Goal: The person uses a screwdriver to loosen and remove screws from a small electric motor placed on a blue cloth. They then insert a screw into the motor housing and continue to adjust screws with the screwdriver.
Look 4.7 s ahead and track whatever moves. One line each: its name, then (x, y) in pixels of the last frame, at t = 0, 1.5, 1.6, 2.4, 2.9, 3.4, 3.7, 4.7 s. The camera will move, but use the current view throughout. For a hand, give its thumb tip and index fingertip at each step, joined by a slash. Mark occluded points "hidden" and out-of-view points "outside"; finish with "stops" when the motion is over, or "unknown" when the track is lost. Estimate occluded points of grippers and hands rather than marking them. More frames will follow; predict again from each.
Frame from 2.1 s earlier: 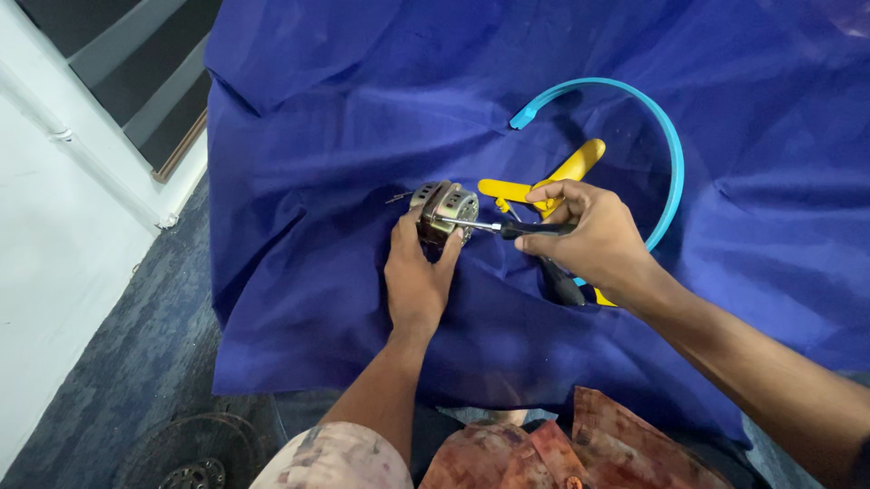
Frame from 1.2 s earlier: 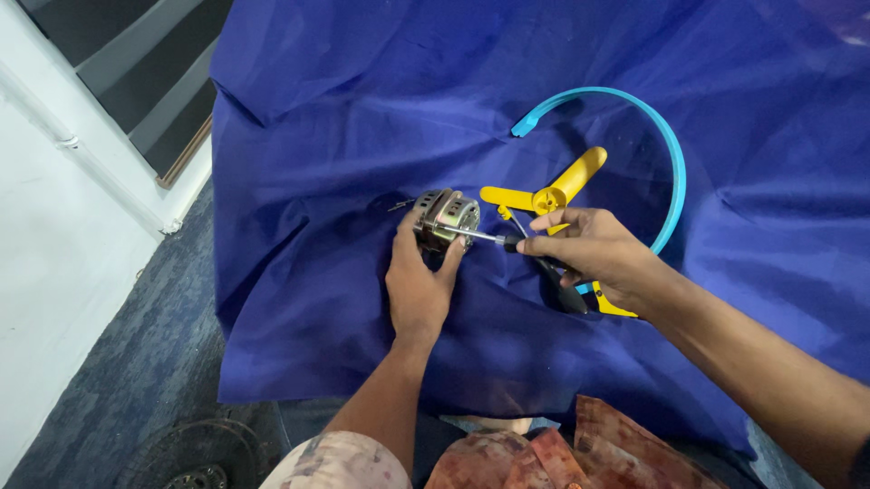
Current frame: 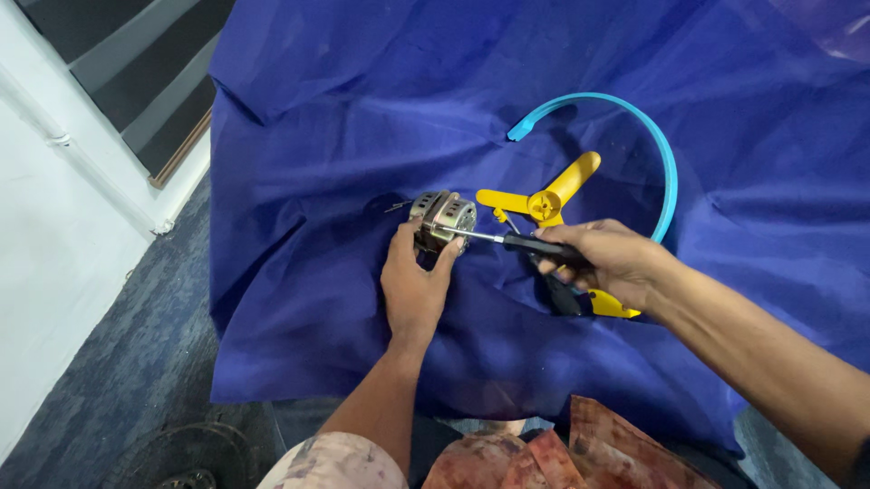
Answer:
right hand: (541, 237)/(540, 253) (552, 240)/(548, 265) (550, 250)/(544, 258) (569, 214)/(567, 241) (563, 231)/(565, 247) (568, 232)/(570, 247) (565, 215)/(554, 258) (574, 197)/(578, 244)

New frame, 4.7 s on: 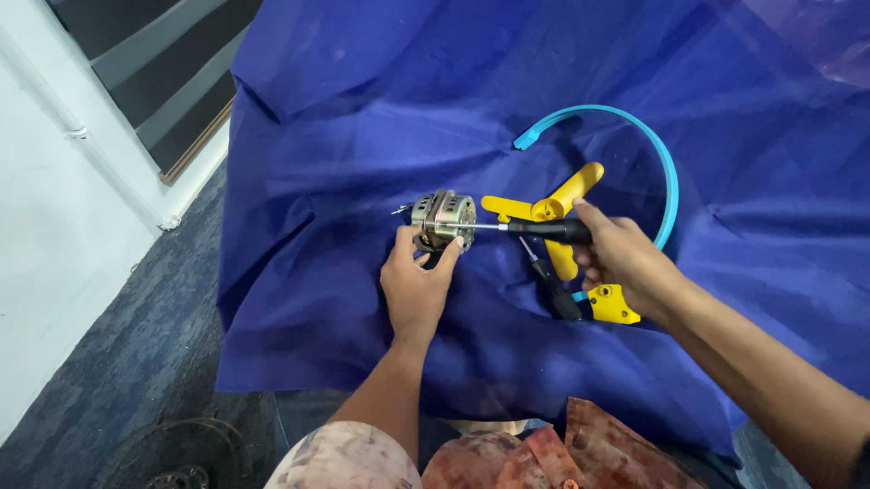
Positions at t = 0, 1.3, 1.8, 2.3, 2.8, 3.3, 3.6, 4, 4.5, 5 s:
left hand: (457, 239)/(432, 230) (454, 235)/(429, 229) (457, 237)/(428, 229) (456, 239)/(428, 230) (460, 242)/(430, 234) (462, 239)/(418, 225) (458, 239)/(424, 226) (458, 239)/(423, 223) (459, 237)/(423, 220) (463, 239)/(427, 214)
right hand: (578, 202)/(581, 249) (587, 208)/(570, 216) (580, 207)/(563, 224) (572, 202)/(567, 233) (581, 213)/(579, 221) (573, 211)/(572, 216) (568, 214)/(573, 212) (579, 218)/(579, 210) (563, 207)/(571, 207) (575, 204)/(578, 209)

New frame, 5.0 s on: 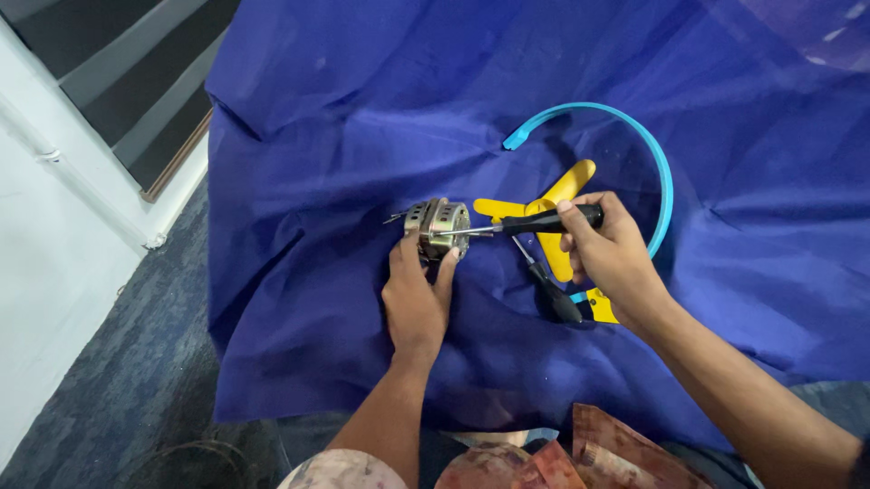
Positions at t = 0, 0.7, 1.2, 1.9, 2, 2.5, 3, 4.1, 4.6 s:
right hand: (565, 208)/(569, 212) (544, 233)/(562, 223) (555, 215)/(550, 227) (538, 248)/(541, 222) (542, 245)/(543, 223) (542, 255)/(535, 225) (541, 253)/(537, 221) (534, 249)/(533, 215) (534, 252)/(533, 221)

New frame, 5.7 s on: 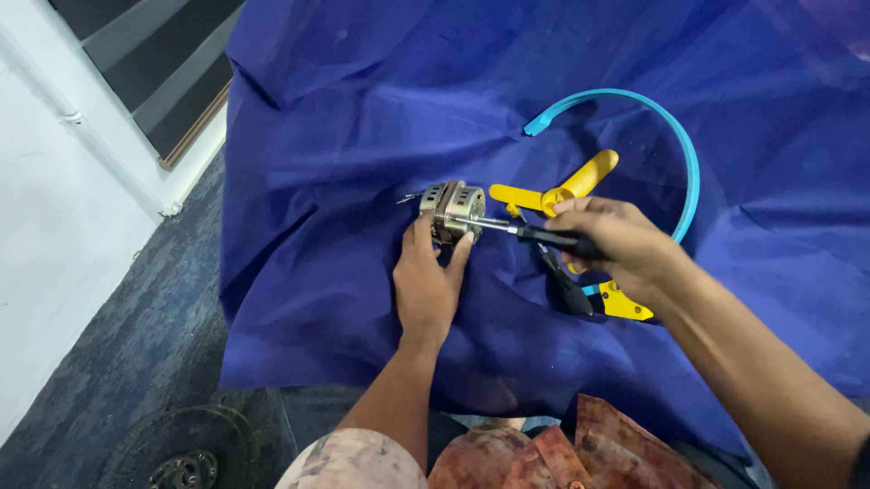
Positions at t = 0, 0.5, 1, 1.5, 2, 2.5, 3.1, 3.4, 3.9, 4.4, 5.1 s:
right hand: (551, 215)/(550, 219) (586, 200)/(578, 215) (586, 195)/(595, 201) (600, 194)/(599, 209) (590, 208)/(593, 216) (595, 197)/(589, 240) (590, 196)/(583, 233) (578, 208)/(588, 199) (579, 204)/(582, 220) (580, 193)/(574, 213) (571, 194)/(572, 200)

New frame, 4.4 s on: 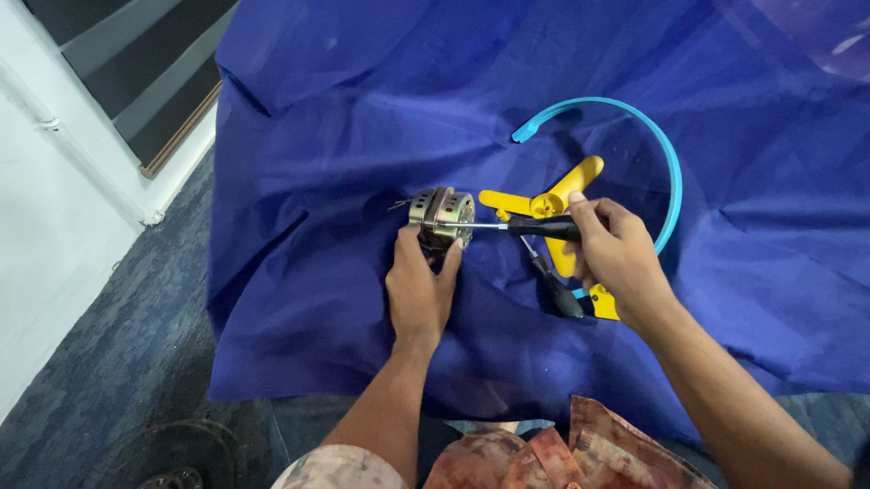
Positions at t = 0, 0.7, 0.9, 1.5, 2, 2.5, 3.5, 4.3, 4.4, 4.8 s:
right hand: (568, 199)/(563, 218) (559, 199)/(560, 205) (562, 213)/(568, 191) (566, 191)/(560, 211) (561, 221)/(568, 202) (573, 201)/(582, 180) (569, 202)/(572, 203) (576, 205)/(569, 228) (590, 201)/(569, 231) (560, 246)/(556, 216)

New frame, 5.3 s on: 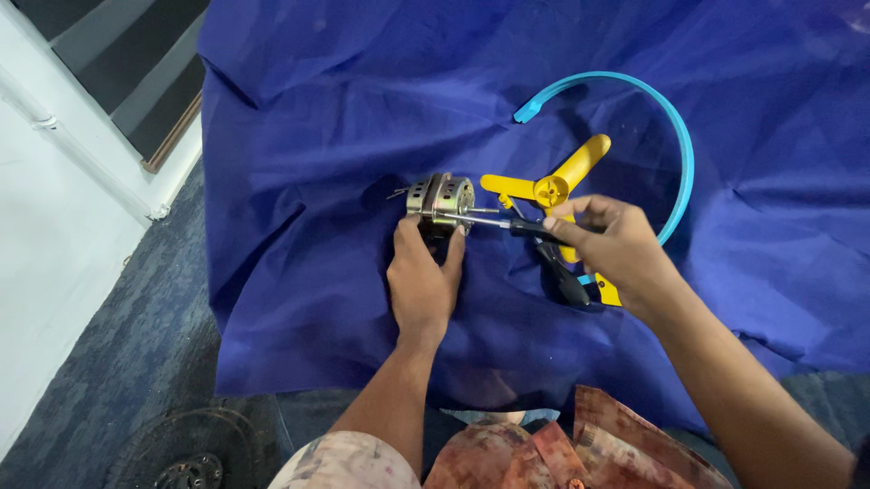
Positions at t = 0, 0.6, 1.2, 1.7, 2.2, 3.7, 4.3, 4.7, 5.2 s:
right hand: (547, 225)/(551, 219) (554, 223)/(556, 218) (551, 235)/(554, 207) (552, 227)/(559, 222) (554, 216)/(553, 247) (541, 240)/(548, 214) (545, 221)/(547, 216) (542, 236)/(544, 214) (544, 231)/(544, 227)

